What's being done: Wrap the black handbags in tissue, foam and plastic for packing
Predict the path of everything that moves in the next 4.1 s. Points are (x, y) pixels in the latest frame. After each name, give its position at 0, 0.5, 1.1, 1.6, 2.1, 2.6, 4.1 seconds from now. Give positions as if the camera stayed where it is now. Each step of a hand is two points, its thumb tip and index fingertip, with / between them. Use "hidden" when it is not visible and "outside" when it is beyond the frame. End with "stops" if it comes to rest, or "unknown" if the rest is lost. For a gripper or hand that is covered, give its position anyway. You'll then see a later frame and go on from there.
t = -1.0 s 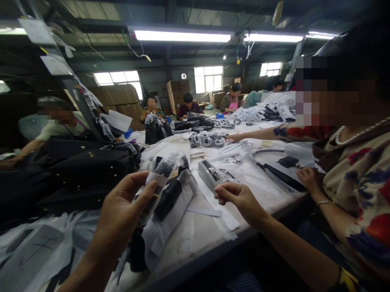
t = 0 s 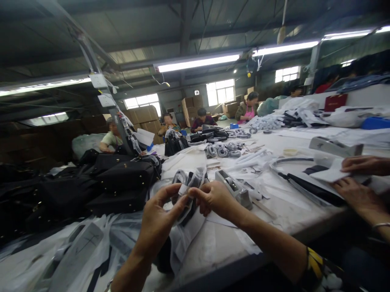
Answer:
black handbag with coiled wrapped strap: (180, 225) (183, 219) (184, 230) (192, 209) (202, 204) (206, 203) (214, 224)
left hand: (187, 196)/(181, 187) (179, 188)/(176, 183) (146, 214)/(154, 206) (166, 209)/(167, 206) (173, 194)/(171, 194) (160, 152)/(161, 153) (215, 206)/(216, 205)
right hand: (188, 190)/(198, 207) (202, 186)/(199, 175) (185, 169)/(192, 152) (187, 142)/(186, 128) (202, 166)/(202, 156) (197, 153)/(192, 150) (217, 196)/(219, 206)

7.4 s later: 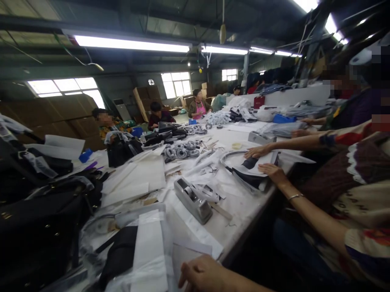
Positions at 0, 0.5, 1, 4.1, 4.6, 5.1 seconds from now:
black handbag with coiled wrapped strap: (131, 255) (162, 174) (219, 136) stops
white foam wrapping sheet: (152, 251) (178, 157) (209, 126) hidden hidden hidden
right hand: (180, 256)/(179, 282) (192, 167)/(181, 171) (202, 132)/(198, 134) unknown

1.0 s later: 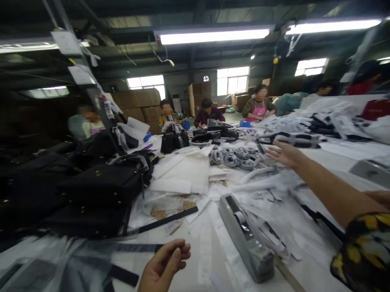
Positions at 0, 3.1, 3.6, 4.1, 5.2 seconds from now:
black handbag with plastic-wrapped handle: (102, 183) (102, 183) (102, 183) (102, 183) (185, 282)

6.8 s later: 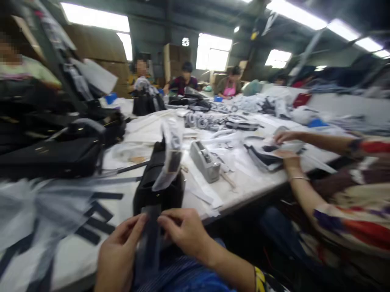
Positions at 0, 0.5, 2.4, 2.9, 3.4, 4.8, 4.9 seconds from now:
clear plastic strap sleeve: (149, 242) (152, 230) hidden hidden (151, 222) stops
piece of clear tape: hidden hidden hidden hidden hidden (216, 183) (206, 195)
right hand: (160, 219)/(157, 226) (154, 211)/(156, 218) unknown

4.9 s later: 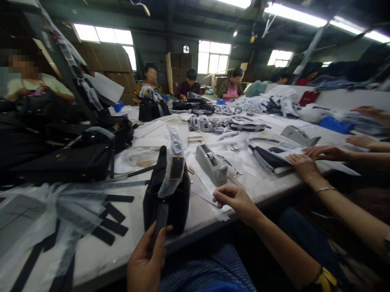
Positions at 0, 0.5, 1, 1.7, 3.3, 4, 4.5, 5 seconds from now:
black handbag with plastic-wrapped handle: (167, 195) (167, 188) (166, 191) (166, 191) (163, 198) (156, 193) (153, 189) (164, 192)
clear plastic strap sleeve: (161, 223) (159, 225) (160, 231) (165, 229) (188, 240) hidden hidden hidden
piece of clear tape: (214, 197) (161, 214) hidden hidden hidden hidden hidden hidden
left hand: (166, 230)/(159, 220) (165, 231)/(162, 221) (160, 233)/(168, 239) (167, 234)/(176, 245) (113, 239)/(125, 223) (143, 229)/(152, 228) (143, 237)/(158, 242) (9, 253)/outside
right hand: (215, 194)/(214, 197) (159, 215)/(165, 224) (164, 222)/(162, 224) (156, 228)/(159, 232) (127, 60)/(143, 81) (155, 125)/(159, 126) (134, 226)/(138, 232) (160, 229)/(168, 235)

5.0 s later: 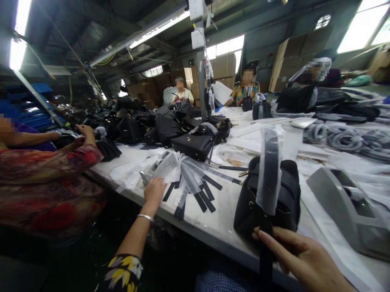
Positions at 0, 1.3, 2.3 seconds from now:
left hand: (168, 180)/(164, 179) outside/(245, 281) (235, 227)/(231, 225)
right hand: (260, 237)/(262, 248) (246, 246)/(249, 240) (257, 246)/(257, 253)

